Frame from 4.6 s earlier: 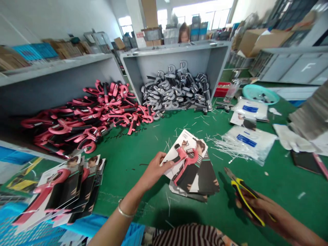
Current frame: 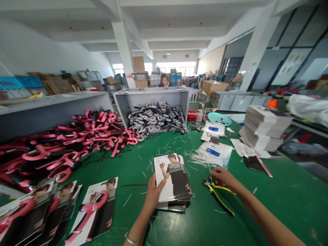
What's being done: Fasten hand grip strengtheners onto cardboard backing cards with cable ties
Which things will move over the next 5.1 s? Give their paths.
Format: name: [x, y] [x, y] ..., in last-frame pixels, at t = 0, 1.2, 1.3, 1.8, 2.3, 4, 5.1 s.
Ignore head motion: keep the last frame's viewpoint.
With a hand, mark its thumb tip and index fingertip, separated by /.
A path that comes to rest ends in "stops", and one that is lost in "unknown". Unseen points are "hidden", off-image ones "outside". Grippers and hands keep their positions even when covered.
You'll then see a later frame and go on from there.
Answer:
printed backing card: [170, 178] [157, 172] [154, 174] [151, 177] [153, 179] [156, 173] [166, 173]
white cable tie: hidden [179, 147] [172, 151] [157, 163] [152, 172] [154, 171] hidden
left hand: [165, 178]/[161, 170] [153, 175]/[150, 167] [150, 177]/[148, 169] [143, 178]/[146, 177] [149, 179]/[146, 173] [144, 173]/[144, 171] [155, 174]/[153, 172]
right hand: [208, 171]/[211, 176] [173, 155]/[174, 157] [166, 157]/[167, 158] [156, 164]/[155, 166] [153, 172]/[153, 174] [155, 172]/[154, 174] [190, 154]/[190, 155]

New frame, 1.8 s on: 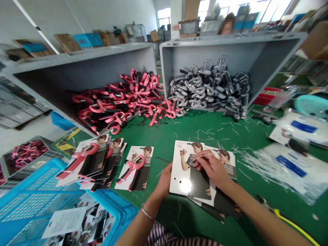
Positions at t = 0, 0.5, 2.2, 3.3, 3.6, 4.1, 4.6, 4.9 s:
printed backing card: [191, 169] [193, 173] [198, 171] [210, 174] [210, 175] [206, 173] [224, 181] [217, 174]
white cable tie: [202, 157] [193, 164] [198, 167] hidden hidden hidden hidden hidden
white cable tie: hidden hidden hidden hidden hidden [268, 243] outside [237, 189]
small bunch of white cable ties: hidden hidden hidden [260, 162] [256, 172] [284, 198] stops
left hand: [181, 166]/[182, 163] [187, 169]/[183, 158] [185, 164]/[183, 159] [197, 169]/[193, 163] [193, 171]/[190, 167] [191, 179]/[188, 172] [210, 199]/[210, 189] [232, 199]/[233, 202]
right hand: [200, 157]/[197, 158] [194, 165]/[193, 167] [199, 169]/[196, 170] [247, 157]/[245, 157] [243, 174]/[236, 167] outside outside [246, 183]/[242, 187]

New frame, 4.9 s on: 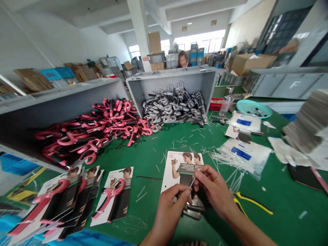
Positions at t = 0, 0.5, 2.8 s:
printed backing card: [178, 174] [180, 177] [181, 192]
white cable tie: [193, 181] [196, 179] [180, 167]
left hand: [191, 190]/[194, 194] [163, 190]/[162, 189] [164, 179]/[166, 175]
right hand: [195, 174]/[196, 178] [200, 172]/[201, 175] [177, 169]/[181, 169]

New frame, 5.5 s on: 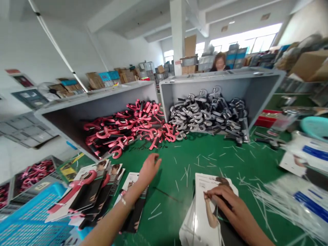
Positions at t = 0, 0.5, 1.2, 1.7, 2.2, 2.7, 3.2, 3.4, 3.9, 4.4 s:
printed backing card: [214, 208] [215, 217] [215, 230] stops
pink and black hand grip: hidden [171, 155] [224, 211] [219, 227] [220, 225] [220, 226] [218, 225] [218, 224] [222, 222] [214, 226]
left hand: [161, 160]/[160, 159] [173, 164]/[172, 162] [207, 209]/[211, 197] [214, 209]/[222, 206] [221, 218]/[223, 218] [220, 217]/[223, 216] [218, 216]/[221, 216] [219, 218]/[222, 218] [228, 239]/[226, 245] outside/[206, 239]
right hand: [214, 198]/[209, 196] [217, 192]/[210, 189] [241, 215]/[225, 232] outside [225, 224]/[222, 228] [223, 232]/[222, 238] [223, 233]/[220, 238] [222, 232]/[220, 236] [226, 223]/[221, 209] outside

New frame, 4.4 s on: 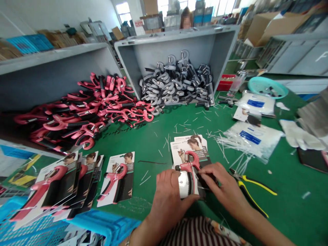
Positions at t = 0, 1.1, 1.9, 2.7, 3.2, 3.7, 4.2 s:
yellow-handled cutting pliers: [245, 183] [245, 183] [245, 183] [245, 183] [243, 187] [247, 189] [209, 174]
left hand: [198, 195]/[185, 177] [185, 181]/[185, 179] [186, 185]/[185, 190] [193, 193]/[188, 179] [176, 180]/[174, 171] [181, 172]/[176, 157] [181, 171]/[176, 158]
right hand: [202, 176]/[198, 175] [192, 182]/[195, 186] [191, 186]/[194, 190] [195, 187]/[195, 189] [233, 194]/[237, 179] [246, 193]/[235, 190] [216, 177]/[202, 160]

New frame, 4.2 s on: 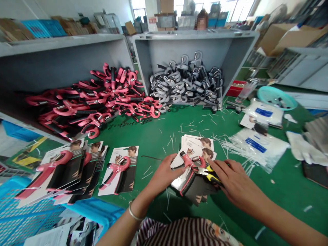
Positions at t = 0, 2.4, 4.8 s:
yellow-handled cutting pliers: [213, 175] [225, 190] [225, 193]
printed backing card: [193, 168] [117, 168] [115, 167]
pink and black hand grip: [192, 166] [118, 164] [112, 165]
printed backing card: [212, 178] [212, 178] [175, 167]
left hand: [187, 168]/[182, 156] [131, 169]/[123, 157] [170, 163]/[170, 161]
right hand: [221, 179]/[208, 160] [224, 196]/[226, 182] [180, 158]/[176, 160]

